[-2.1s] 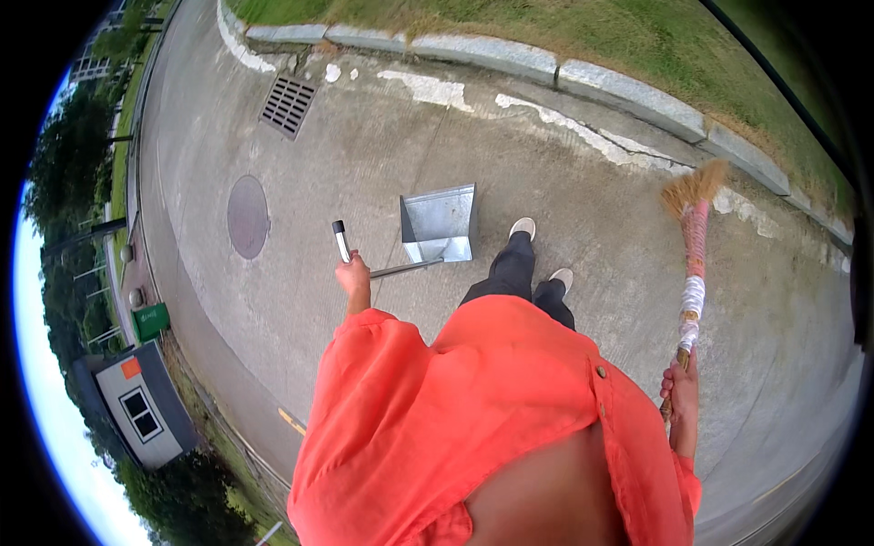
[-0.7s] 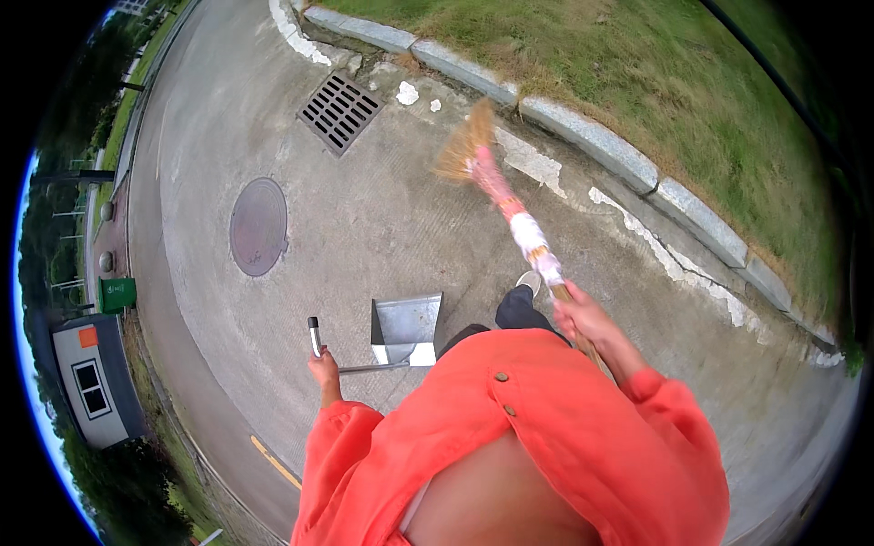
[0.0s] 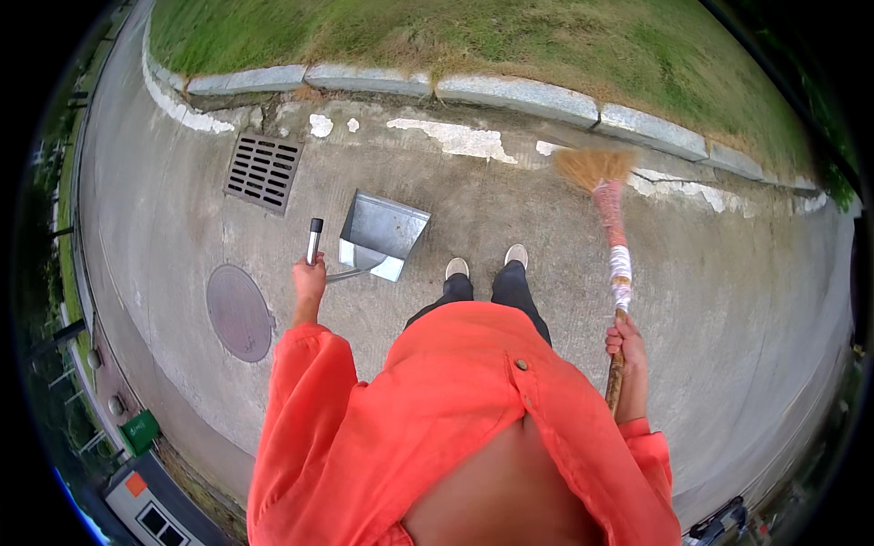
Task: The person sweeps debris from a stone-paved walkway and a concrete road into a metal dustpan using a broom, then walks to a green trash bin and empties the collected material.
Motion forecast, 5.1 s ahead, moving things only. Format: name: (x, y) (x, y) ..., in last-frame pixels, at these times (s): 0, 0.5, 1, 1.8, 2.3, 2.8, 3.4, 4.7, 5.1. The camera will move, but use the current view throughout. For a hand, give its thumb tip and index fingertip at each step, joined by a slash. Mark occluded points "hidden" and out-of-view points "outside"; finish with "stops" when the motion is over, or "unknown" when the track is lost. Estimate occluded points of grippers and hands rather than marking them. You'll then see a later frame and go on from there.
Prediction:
straw broom with wooden handle: (620, 270) (604, 264) (748, 284) (760, 376) (804, 295) (836, 287) (805, 225) (831, 262) (802, 363)
long-handled metal dustpan: (381, 236) (409, 224) (537, 196) (652, 180) stops
left hand: (317, 258)/(318, 257) (371, 202)/(373, 196) (585, 141)/(574, 140) (703, 149)/(697, 140) unknown
right hand: (618, 318)/(618, 314) (605, 323)/(602, 305) (738, 316)/(738, 309) (756, 404)/(753, 408) (804, 287)/(806, 290) (800, 240)/(806, 245) (758, 180)/(760, 179) (826, 219)/(826, 224) (767, 347)/(766, 348)

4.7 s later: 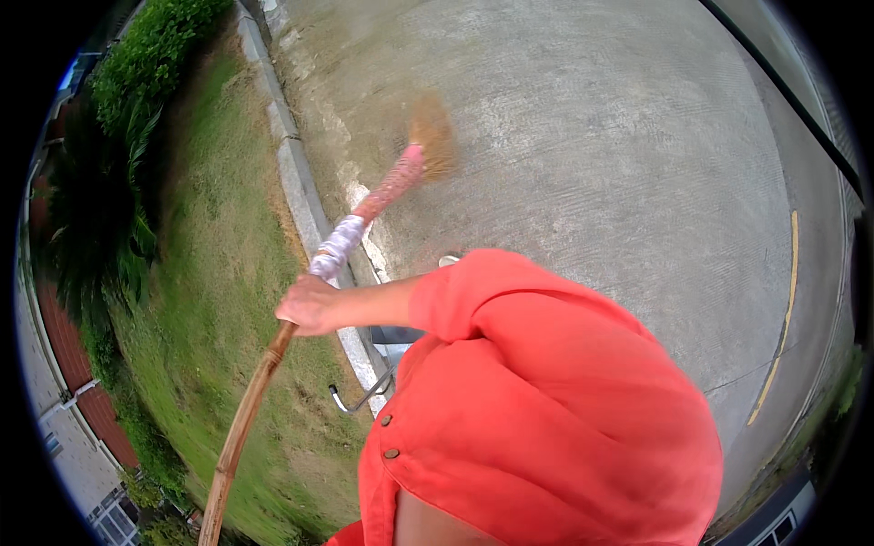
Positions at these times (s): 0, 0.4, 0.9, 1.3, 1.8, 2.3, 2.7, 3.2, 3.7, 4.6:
straw broom with wooden handle: (335, 250) (556, 150) (267, 125) outside outside outside outside outside outside outside
left hand: outside (322, 246)/(336, 242) (79, 435)/(98, 451) (225, 75)/(233, 87) unknown
right hand: (302, 330)/(307, 320) (536, 181)/(537, 180) (241, 209)/(243, 205) (477, 63)/(474, 62) (274, 32)/(274, 31) outside outside outside outside outside

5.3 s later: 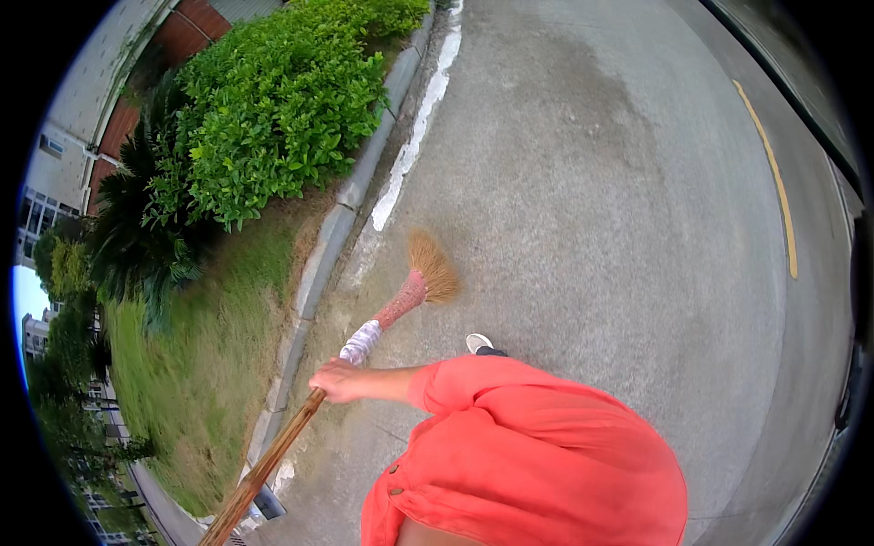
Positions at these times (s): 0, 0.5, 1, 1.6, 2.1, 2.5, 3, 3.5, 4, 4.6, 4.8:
straw broom with wooden handle: (359, 344) (524, 232) (325, 174) (372, 116) (332, 233) (373, 216) (270, 420) (311, 362) (281, 505) (257, 482) (247, 513)
right hand: (333, 393)/(330, 391) (495, 276)/(493, 275) (308, 241)/(302, 239) (403, 165)/(404, 165) (384, 296)/(381, 297) (421, 257)/(421, 260) (324, 461)/(325, 463) (372, 382)/(370, 382) (313, 535)/(311, 537) (301, 481)/(303, 481) (283, 528)/(285, 529)

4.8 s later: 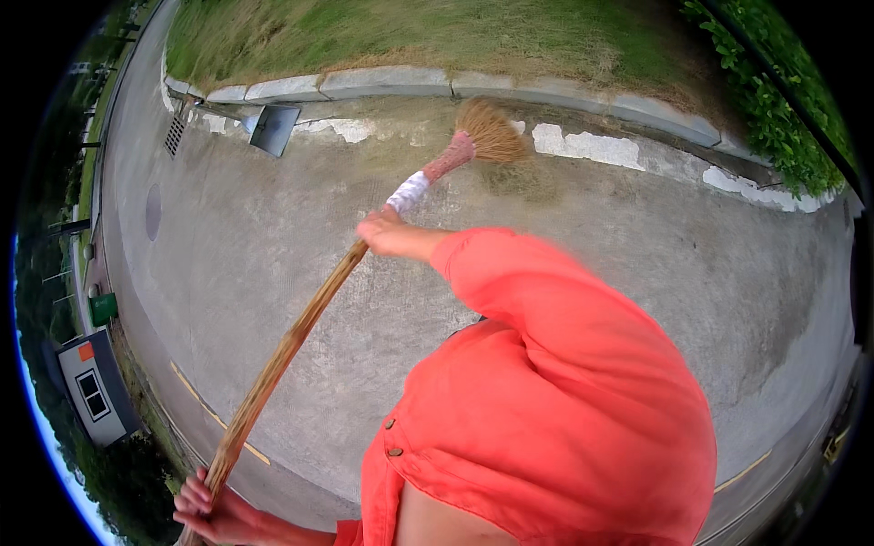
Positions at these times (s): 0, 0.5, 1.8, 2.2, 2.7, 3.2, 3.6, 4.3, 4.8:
straw broom with wooden handle: (406, 195) (430, 253) (296, 157) (259, 182) (183, 180) (140, 172) (261, 183) (236, 193) (302, 172)
long-handled metal dustpan: (272, 130) (272, 130) (272, 130) (272, 130) (272, 130) (272, 130) (272, 130) (266, 125) (303, 121)
left hand: (175, 510)/(201, 517) (176, 368)/(183, 373) (140, 222)/(150, 222) (102, 228)/(105, 230) (77, 214)/(81, 216) (84, 130)/(93, 118) (159, 116)/(160, 97) (213, 107)/(214, 105) (243, 94)/(244, 93)
right hand: (376, 242)/(373, 244) (423, 272)/(420, 269) (311, 182)/(311, 180) (233, 210)/(234, 207) (187, 188)/(185, 185) (189, 168)/(189, 161) (255, 186)/(265, 181) (232, 195)/(238, 197) (291, 170)/(313, 176)

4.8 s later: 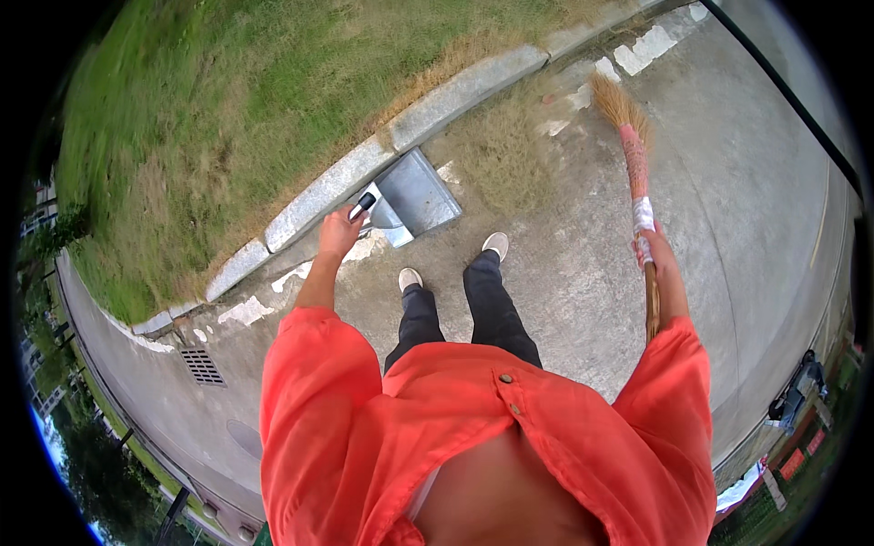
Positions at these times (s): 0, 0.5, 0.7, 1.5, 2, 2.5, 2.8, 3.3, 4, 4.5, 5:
straw broom with wooden handle: (643, 222) (562, 277) (562, 318) (461, 363) (485, 403) (540, 314) (572, 354) (538, 257) (433, 430) (391, 387) (488, 358)
long-handled metal dustpan: (411, 199) (416, 194) (399, 203) (401, 207) (401, 210) (397, 205) (399, 205) (377, 229) (375, 231) (352, 238) (348, 235)
left hand: (364, 213)/(356, 213) (363, 189)/(355, 189) (371, 188)/(363, 187) (362, 204)/(360, 197) (354, 213)/(355, 203) (341, 221)/(341, 214) (338, 233)/(339, 220) (308, 248)/(306, 235) (298, 254)/(300, 244) (286, 264)/(291, 253) (280, 262)/(283, 252)
right hand: (640, 230)/(647, 218) (571, 300)/(576, 266) (572, 348)/(577, 307) (453, 379)/(479, 355) (484, 429)/(505, 396) (539, 341)/(553, 316) (582, 378)/(589, 343) (539, 284)/(551, 254) (428, 452)/(452, 428) (390, 403)/(408, 390) (482, 377)/(506, 357)

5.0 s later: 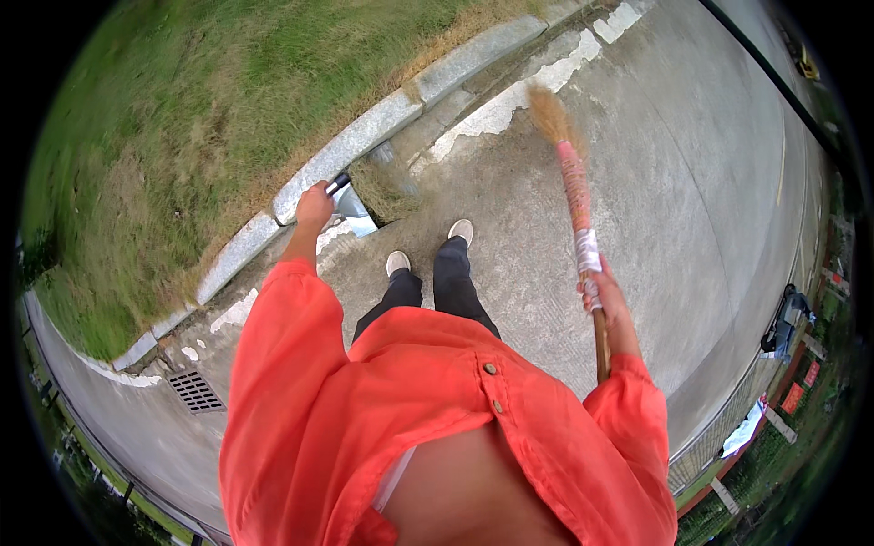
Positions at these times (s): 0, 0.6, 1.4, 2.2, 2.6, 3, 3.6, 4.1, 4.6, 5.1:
straw broom with wooden handle: (587, 257) (529, 290) (395, 384) (381, 399) (432, 366) (337, 404) (353, 418) (294, 466) (275, 417) (257, 488)
long-handled metal dustpan: (373, 192) (378, 190) (309, 261) (302, 274) (279, 305) (253, 321) (232, 338) (228, 350) (206, 363) (220, 353)
left hand: (329, 198)/(331, 188) (323, 202)/(324, 193) (285, 233)/(289, 224) (259, 274)/(264, 260) (234, 310)/(236, 299) (222, 321)/(223, 311) (208, 336)/(211, 327) (199, 349)/(200, 338) (180, 362)/(178, 354) (181, 359)/(179, 356)
right hand: (591, 272)/(598, 256) (542, 314)/(540, 285) (400, 408)/(413, 377) (392, 418)/(395, 398) (428, 385)/(444, 362) (340, 426)/(349, 402) (344, 431)/(361, 419) (295, 482)/(305, 465) (275, 431)/(285, 416) (256, 500)/(267, 487)

